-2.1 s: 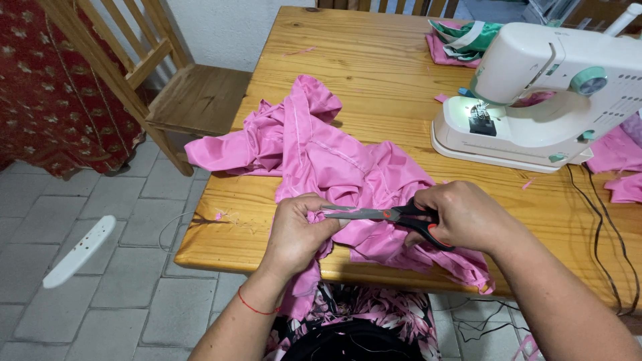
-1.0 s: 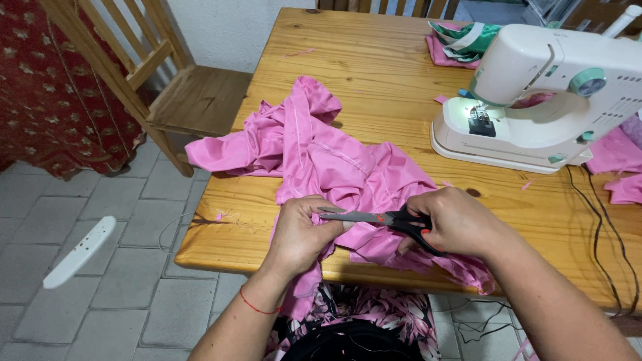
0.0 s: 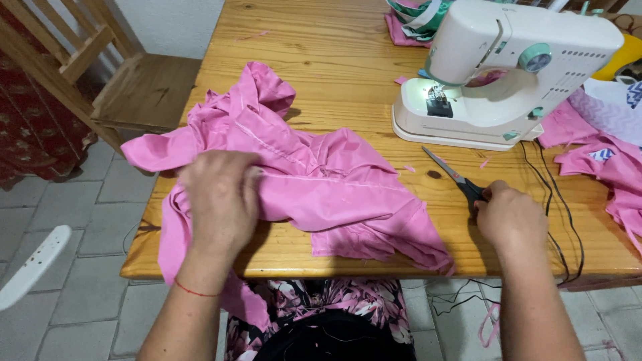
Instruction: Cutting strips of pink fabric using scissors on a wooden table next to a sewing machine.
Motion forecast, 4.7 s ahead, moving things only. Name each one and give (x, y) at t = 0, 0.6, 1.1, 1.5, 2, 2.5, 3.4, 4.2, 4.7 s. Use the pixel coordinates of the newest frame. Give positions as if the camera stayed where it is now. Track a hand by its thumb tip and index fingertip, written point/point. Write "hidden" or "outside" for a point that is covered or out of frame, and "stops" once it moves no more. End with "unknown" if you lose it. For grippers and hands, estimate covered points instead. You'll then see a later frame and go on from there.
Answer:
pink fabric garment: (281, 180) (281, 171) (274, 173) (263, 177) stops
left hand: (259, 169)/(259, 160) (252, 150)/(251, 146) (213, 181)/(207, 183) (364, 201)/(362, 179) (352, 206)/(358, 199) (341, 214)/(354, 205) (368, 223)/(369, 219) (369, 217)/(370, 212) (371, 218)/(368, 220)
right hand: (479, 204)/(490, 197) (397, 207)/(401, 199) (401, 202)/(399, 194) (406, 204)/(402, 205) (494, 259)/(480, 244) (377, 244)/(381, 239) (398, 208)/(384, 207) (373, 219)/(374, 211) (370, 216)/(373, 222)

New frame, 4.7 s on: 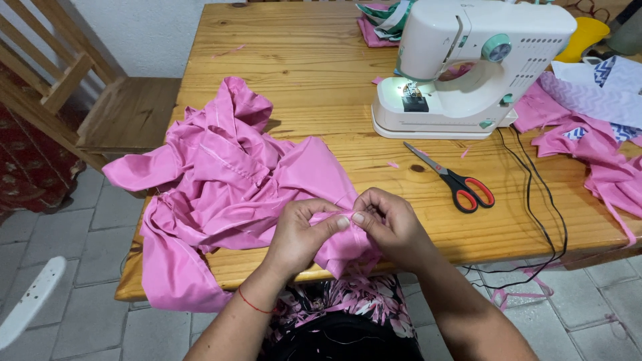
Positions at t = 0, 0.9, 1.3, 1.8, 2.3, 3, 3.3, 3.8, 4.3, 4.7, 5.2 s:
black and red scissors: (448, 176) (447, 176) (440, 168) (395, 210) (387, 216) (397, 218) (390, 216) (388, 215) (401, 217) stops
left hand: (352, 218)/(349, 220) (347, 219)/(349, 212) (342, 213)/(341, 206) (349, 224)/(347, 212) (346, 227)/(346, 217) (340, 222)/(341, 215) (346, 220)/(346, 213) (341, 221)/(344, 214) (295, 218)/(292, 217) (328, 223)/(324, 222) (329, 222)/(324, 217)
right hand: (352, 216)/(356, 221) (461, 199)/(470, 193) (454, 203)/(451, 179) (410, 256)/(421, 222) (402, 256)/(420, 230) (411, 246)/(431, 230) (404, 250)/(420, 227) (401, 244)/(422, 227) (413, 246)/(437, 231) stops

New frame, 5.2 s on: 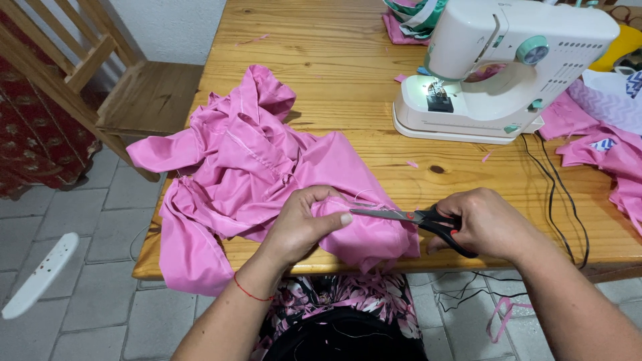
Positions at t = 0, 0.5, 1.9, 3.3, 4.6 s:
black and red scissors: (416, 217) (413, 216) (403, 214) (402, 216) (409, 213)
left hand: (351, 217)/(347, 211) (356, 214)/(353, 210) (354, 221)/(356, 211) (355, 221)/(354, 217) (315, 222)/(321, 216)
right hand: (428, 248)/(455, 232) (425, 245)/(449, 234) (411, 242)/(433, 224) (410, 247)/(433, 228) (419, 246)/(437, 233)

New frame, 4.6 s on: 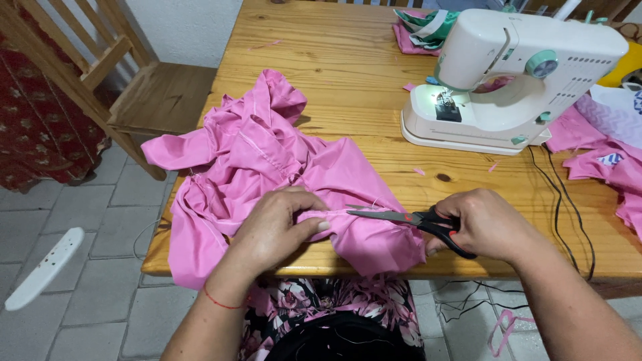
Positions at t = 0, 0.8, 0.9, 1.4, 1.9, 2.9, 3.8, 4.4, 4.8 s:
black and red scissors: (415, 219) (403, 212) (401, 211) (395, 211) (395, 212) stops
left hand: (323, 223)/(329, 218) (342, 210)/(343, 203) (344, 208)/(345, 199) (340, 213)/(342, 206) (336, 215)/(337, 210) (342, 214)/(343, 207) (343, 218)/(347, 210) (299, 208)/(319, 210) (339, 217)/(340, 210)
right hand: (424, 252)/(443, 239) (408, 246)/(440, 228) (409, 247)/(440, 228) (402, 251)/(431, 227) stops

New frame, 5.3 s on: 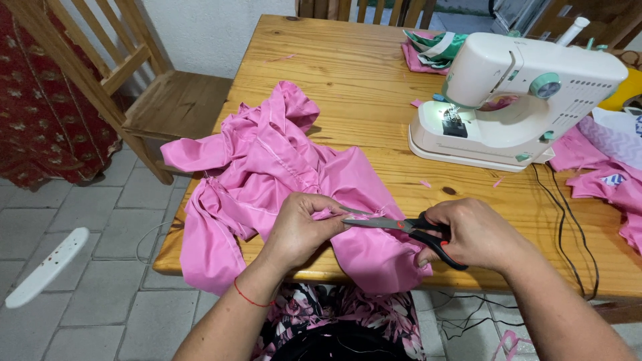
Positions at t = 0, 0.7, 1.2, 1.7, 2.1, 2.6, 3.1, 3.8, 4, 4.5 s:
left hand: (353, 223)/(355, 214) (356, 224)/(359, 217) (351, 226)/(355, 218) (307, 211)/(322, 213) (348, 225)/(351, 220) (355, 226)/(360, 218) (357, 228)/(361, 219) (348, 228)/(351, 219) (349, 228)/(352, 220) (357, 233)/(360, 224)

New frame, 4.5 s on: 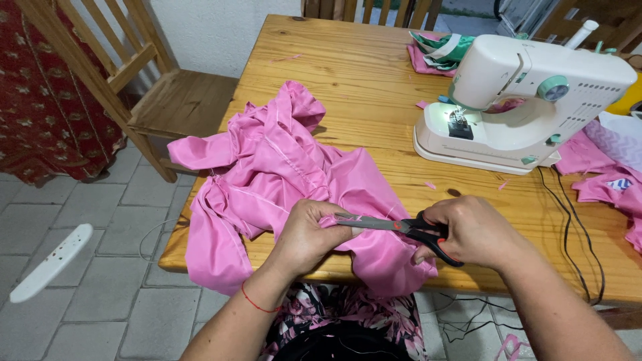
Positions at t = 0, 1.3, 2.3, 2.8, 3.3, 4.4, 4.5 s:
black and red scissors: (402, 227) (417, 225) (396, 221) (399, 220) (397, 221) (387, 220) (386, 220)
left hand: (363, 233)/(366, 224) (339, 217)/(322, 234) (342, 219)/(345, 211) (344, 221)/(343, 214) (345, 223)/(345, 215) (348, 229)/(349, 217) (350, 229)/(350, 219)
right hand: (410, 261)/(439, 238) (424, 256)/(450, 245) (405, 256)/(441, 232) (413, 250)/(440, 232) (412, 251)/(437, 233) (409, 245)/(424, 231) (412, 243)/(425, 230)

